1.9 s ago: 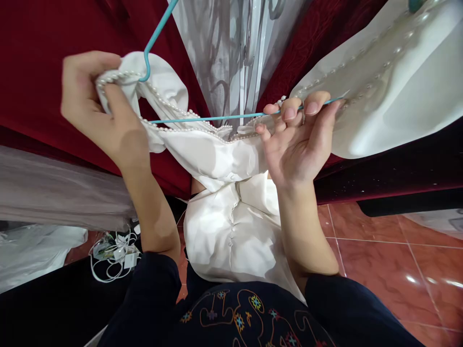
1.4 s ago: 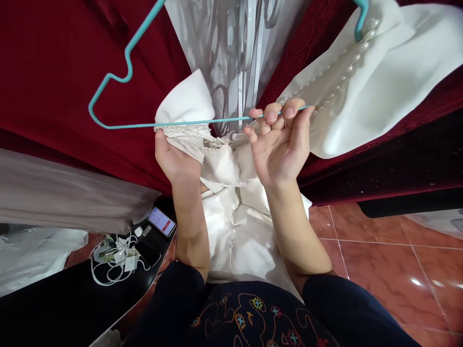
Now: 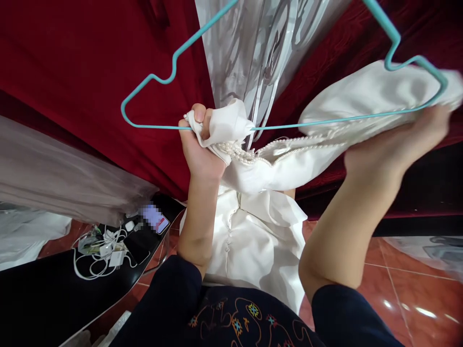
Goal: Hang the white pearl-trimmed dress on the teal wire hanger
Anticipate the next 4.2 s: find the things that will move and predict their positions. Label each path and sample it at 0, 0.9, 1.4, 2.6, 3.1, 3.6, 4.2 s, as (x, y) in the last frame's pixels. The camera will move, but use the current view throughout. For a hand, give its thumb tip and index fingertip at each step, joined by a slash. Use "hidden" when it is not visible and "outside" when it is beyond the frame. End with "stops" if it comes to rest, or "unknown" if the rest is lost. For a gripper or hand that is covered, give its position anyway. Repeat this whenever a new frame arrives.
white pearl-trimmed dress: (246, 178) (253, 178) (249, 184) (250, 188) (249, 182) (247, 175) (246, 175)
teal wire hanger: (271, 127) (256, 128) (256, 126) (284, 126) (282, 128) (261, 127) (260, 128)
left hand: (175, 103)/(203, 120) (134, 110)/(133, 107) unknown
right hand: (431, 98)/(413, 110) (440, 111)/(346, 134) (439, 108)/(346, 134) (348, 133)/(346, 136) unknown

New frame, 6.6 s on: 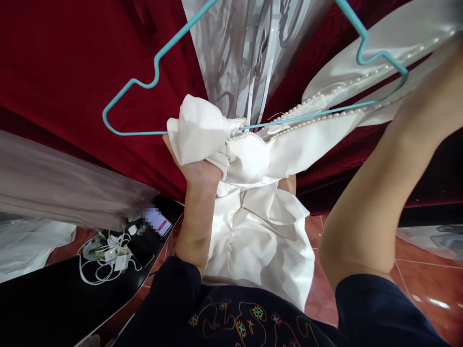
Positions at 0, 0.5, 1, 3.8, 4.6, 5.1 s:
white pearl-trimmed dress: hidden (246, 174) (245, 176) (238, 174) stops
teal wire hanger: hidden hidden (253, 125) (253, 112) (250, 123) (236, 133)

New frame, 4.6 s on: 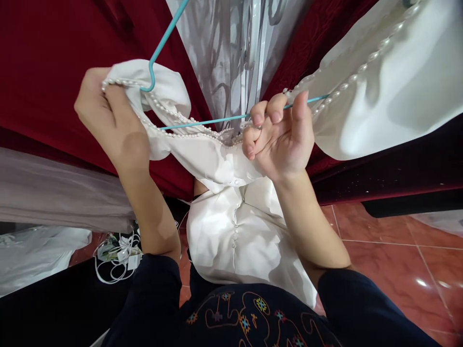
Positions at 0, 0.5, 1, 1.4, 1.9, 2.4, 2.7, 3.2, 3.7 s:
white pearl-trimmed dress: (231, 172) (235, 172) (239, 173) (240, 169) (241, 168) (241, 168) (237, 171) (238, 175) (239, 180)
teal wire hanger: (239, 118) (226, 130) (237, 120) (250, 113) (252, 115) (262, 113) (265, 111) (247, 121) (246, 121)
left hand: (107, 91)/(133, 79) (155, 138)/(153, 129) (173, 108)/(196, 106) (174, 103)/(184, 78) (167, 117)/(180, 86) (171, 114)/(185, 90) (171, 116)/(184, 87) (154, 146)/(155, 144) (131, 84)/(146, 68)
right hand: (310, 83)/(270, 122) (298, 89)/(264, 121) (276, 102)/(252, 122) (289, 109)/(278, 115) unknown

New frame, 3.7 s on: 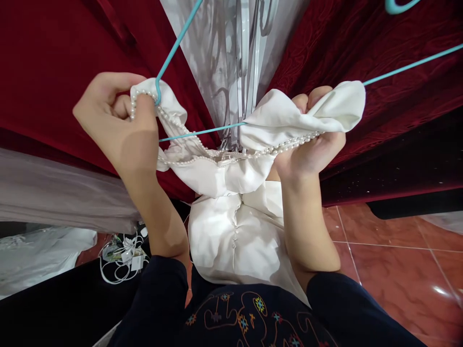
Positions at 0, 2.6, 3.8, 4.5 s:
teal wire hanger: (242, 124) (241, 121) (234, 122) (231, 122)
left hand: (135, 93)/(148, 80) (173, 121)/(199, 144) (156, 111)/(186, 124) (159, 129)/(164, 139)

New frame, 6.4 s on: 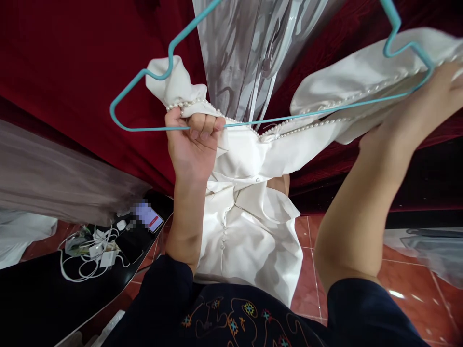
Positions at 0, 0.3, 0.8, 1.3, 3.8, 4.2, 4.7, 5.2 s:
white pearl-trimmed dress: (242, 169) (244, 173) (248, 172) (251, 176) (244, 172) (246, 174) (244, 174) (240, 173)
teal wire hanger: (260, 121) (270, 119) (256, 122) (252, 122) (264, 121) (261, 120) (261, 126) (262, 124)
left hand: (159, 98)/(185, 136) (167, 95)/(190, 132) (155, 126)/(160, 115) (119, 89)/(125, 62) (190, 99)/(208, 130) (201, 102)/(221, 128) (225, 114)/(227, 70) (108, 88)/(123, 73)
right hand: (426, 74)/(407, 73) (357, 114)/(338, 125) (370, 108)/(323, 125) (376, 110)/(317, 125) (299, 141)/(296, 139) (317, 113)/(275, 123) (326, 117)/(284, 128) (335, 113)/(290, 129)

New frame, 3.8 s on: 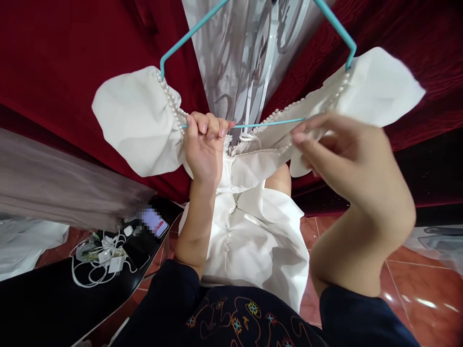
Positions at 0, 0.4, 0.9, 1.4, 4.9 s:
left hand: (186, 110)/(204, 136) (196, 112)/(216, 134) (216, 122)/(213, 86) (115, 105)/(128, 91) (187, 97)/(196, 82)
right hand: (288, 142)/(287, 140) (302, 116)/(266, 127) (312, 119)/(275, 130) (319, 115)/(280, 131) unknown

